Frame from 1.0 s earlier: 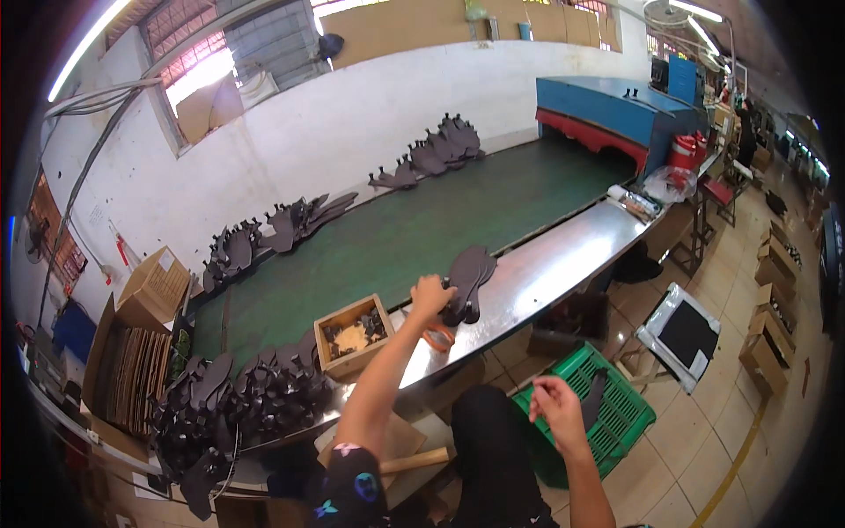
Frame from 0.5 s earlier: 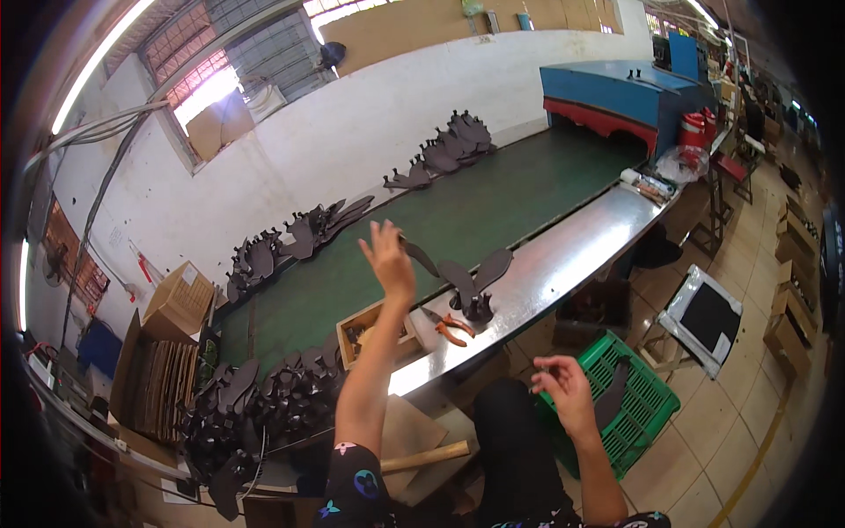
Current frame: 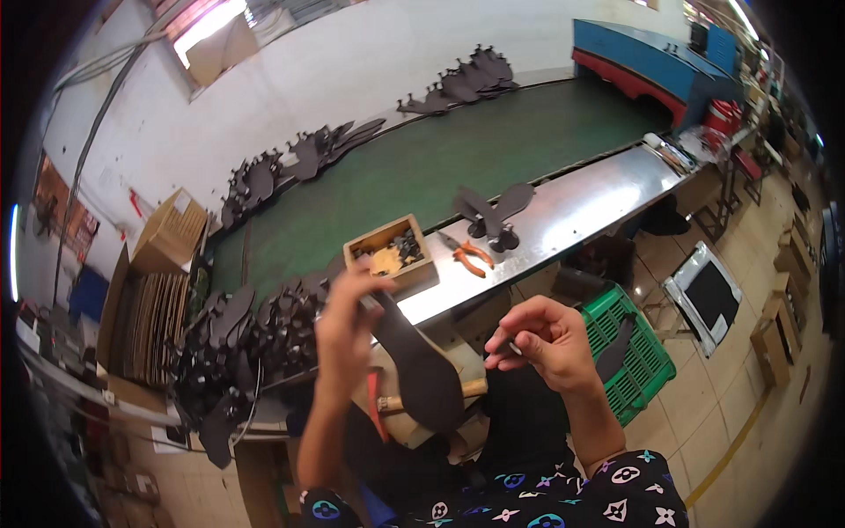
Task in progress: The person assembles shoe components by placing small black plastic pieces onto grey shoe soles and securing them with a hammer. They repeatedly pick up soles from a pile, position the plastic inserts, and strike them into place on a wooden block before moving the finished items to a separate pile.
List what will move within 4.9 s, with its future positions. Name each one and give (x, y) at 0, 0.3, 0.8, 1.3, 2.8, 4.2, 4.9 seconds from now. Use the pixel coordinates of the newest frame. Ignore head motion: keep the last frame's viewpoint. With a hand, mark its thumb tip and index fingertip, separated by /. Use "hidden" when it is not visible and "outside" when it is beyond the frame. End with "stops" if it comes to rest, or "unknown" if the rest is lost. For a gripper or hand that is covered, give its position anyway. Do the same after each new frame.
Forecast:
grey shoe sole with black heel: (417, 362) (449, 450) (444, 445) (441, 451) (465, 503) (490, 523) (449, 431)
small black plastic heel tip: (512, 347) (446, 367) (432, 368) (421, 372) (446, 446) (450, 476) hidden
left hand: (372, 308)/(381, 278) (424, 395)/(426, 377) (422, 390)/(420, 372) (416, 396)/(413, 378) (457, 457)/(425, 435) (464, 476)/(453, 455) (432, 405)/(419, 391)
right hand: (521, 337)/(503, 319) (457, 367)/(454, 354) (441, 363)/(438, 355) (431, 374)/(428, 363) (458, 447)/(463, 437) (468, 482)/(460, 483) (452, 381)/(441, 362)

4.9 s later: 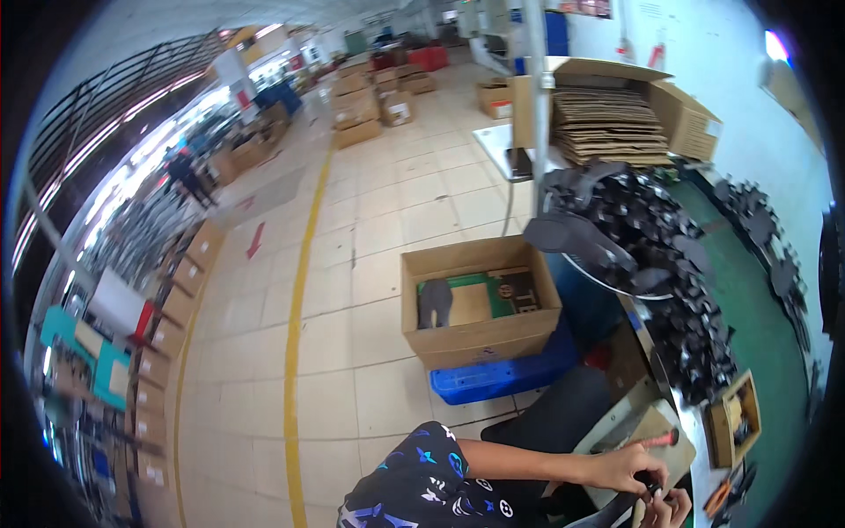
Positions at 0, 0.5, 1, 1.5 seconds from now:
grey shoe sole with black heel: (610, 512) (607, 487) (633, 488) (630, 480)
red-headed hammer with wooden handle: (654, 442) (654, 442) (711, 509) (699, 493)
left hand: (640, 497)/(655, 484) (634, 469)/(649, 453) (675, 444)/(689, 436) (667, 442)/(680, 433)
right hand: (651, 506)/(668, 494) (636, 487)/(660, 475) (671, 527)/(674, 520) (650, 514)/(661, 503)

